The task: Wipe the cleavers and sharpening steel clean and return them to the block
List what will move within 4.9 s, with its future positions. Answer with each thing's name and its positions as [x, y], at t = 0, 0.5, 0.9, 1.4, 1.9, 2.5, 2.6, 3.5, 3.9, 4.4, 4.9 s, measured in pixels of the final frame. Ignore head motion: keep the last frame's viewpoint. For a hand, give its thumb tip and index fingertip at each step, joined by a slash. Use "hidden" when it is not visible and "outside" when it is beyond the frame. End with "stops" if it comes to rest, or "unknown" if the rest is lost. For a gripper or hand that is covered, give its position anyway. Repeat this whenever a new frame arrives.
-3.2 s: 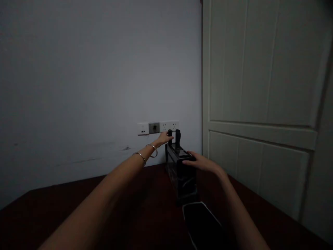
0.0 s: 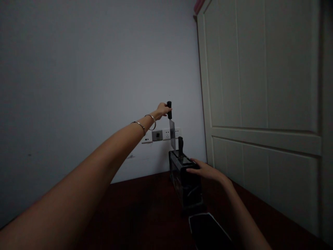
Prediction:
long cleaver with black handle: [172, 126] [161, 117] [142, 136] [130, 171] [122, 179] [113, 188] [111, 190] [113, 192] [106, 198] [109, 217] [105, 233]
left hand: [172, 110]/[171, 109] [153, 98]/[153, 99] [141, 120]/[141, 119] [132, 155]/[133, 152] [124, 163]/[127, 157] [119, 174]/[123, 164] [118, 176]/[123, 166] [116, 189]/[122, 176] [102, 204]/[111, 180] [99, 210]/[103, 230] [100, 234]/[103, 244]
right hand: [187, 170]/[189, 160] [187, 170]/[188, 160] [187, 170]/[189, 161] [187, 170]/[188, 161] [187, 163]/[192, 154] [121, 182]/[129, 161] [114, 179]/[126, 158] [111, 180]/[112, 178] [106, 191]/[104, 184] outside/[86, 240] outside

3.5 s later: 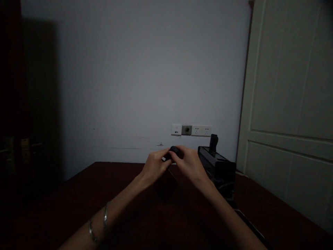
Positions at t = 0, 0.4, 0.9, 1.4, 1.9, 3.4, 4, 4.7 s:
long cleaver with black handle: [171, 161] [170, 163] [169, 177] [167, 186] [163, 186] [147, 201] stops
left hand: [173, 160]/[176, 152] [167, 166]/[171, 152] [160, 171]/[161, 185] [162, 186]/[162, 194] [158, 192]/[158, 197] [143, 212]/[138, 218] stops
right hand: [171, 152]/[169, 151] [171, 158]/[167, 153] [164, 193]/[159, 185] [162, 210]/[154, 200] [155, 216]/[149, 204] [139, 223]/[140, 230] [138, 221]/[139, 228] [139, 220]/[140, 226]

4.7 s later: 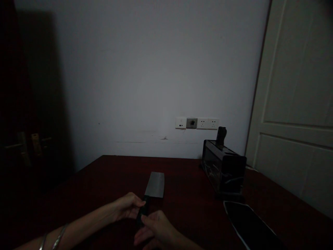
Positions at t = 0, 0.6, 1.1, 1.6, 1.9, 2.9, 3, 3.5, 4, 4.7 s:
left hand: [148, 203]/[142, 208] [149, 201]/[136, 213] [145, 207]/[139, 212] [145, 208]/[139, 212] [144, 210]/[138, 214] [148, 214]/[135, 219] [149, 210]/[136, 215] [144, 164]/[142, 170] [146, 161]/[146, 165] [145, 160]/[145, 166]
right hand: [143, 211]/[144, 217] [143, 212]/[143, 218] [146, 214]/[144, 218] [149, 222]/[145, 247] [152, 225]/[149, 248] [153, 231]/outside [154, 231]/outside [168, 222]/[165, 237] [203, 182]/[199, 189] [225, 117]/[227, 118]

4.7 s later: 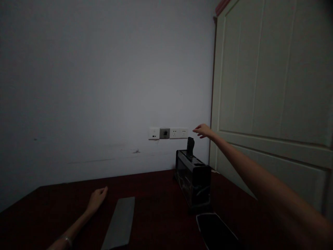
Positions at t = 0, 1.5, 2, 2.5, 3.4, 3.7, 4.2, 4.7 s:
short wide cleaver with hole in blade: [189, 144] [190, 144] [191, 143] [193, 136] [186, 115] [182, 105] [167, 138] [156, 184]
left hand: [109, 187]/[109, 194] [107, 186]/[105, 195] [108, 186]/[104, 196] [107, 186]/[104, 196] [108, 186]/[104, 196] [108, 184]/[106, 195] [119, 160]/[121, 171] [141, 170]/[156, 190]
right hand: [193, 129]/[194, 131] [186, 136]/[188, 137] [188, 128]/[189, 129] [191, 114]/[192, 116] unknown

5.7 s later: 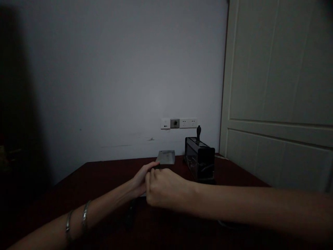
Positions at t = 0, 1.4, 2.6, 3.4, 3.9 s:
short wide cleaver with hole in blade: [164, 165] [164, 194] [161, 189] stops
left hand: [159, 164]/[158, 175] [163, 193]/[162, 208] [163, 194]/[154, 208] [163, 195]/[151, 211] [162, 202]/[151, 213]
right hand: [150, 191]/[152, 196] [161, 221]/[160, 233] [158, 209]/[155, 216] [157, 213]/[161, 222] unknown

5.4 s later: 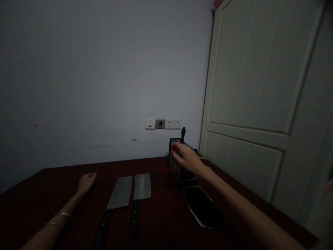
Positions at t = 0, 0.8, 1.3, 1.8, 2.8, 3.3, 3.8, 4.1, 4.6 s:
sharpening steel with black handle: [183, 135] [183, 136] [183, 136] [183, 135] [185, 125] [187, 117] [188, 108] [188, 101] [185, 102]
right hand: [173, 153]/[171, 149] [182, 134]/[183, 132] unknown

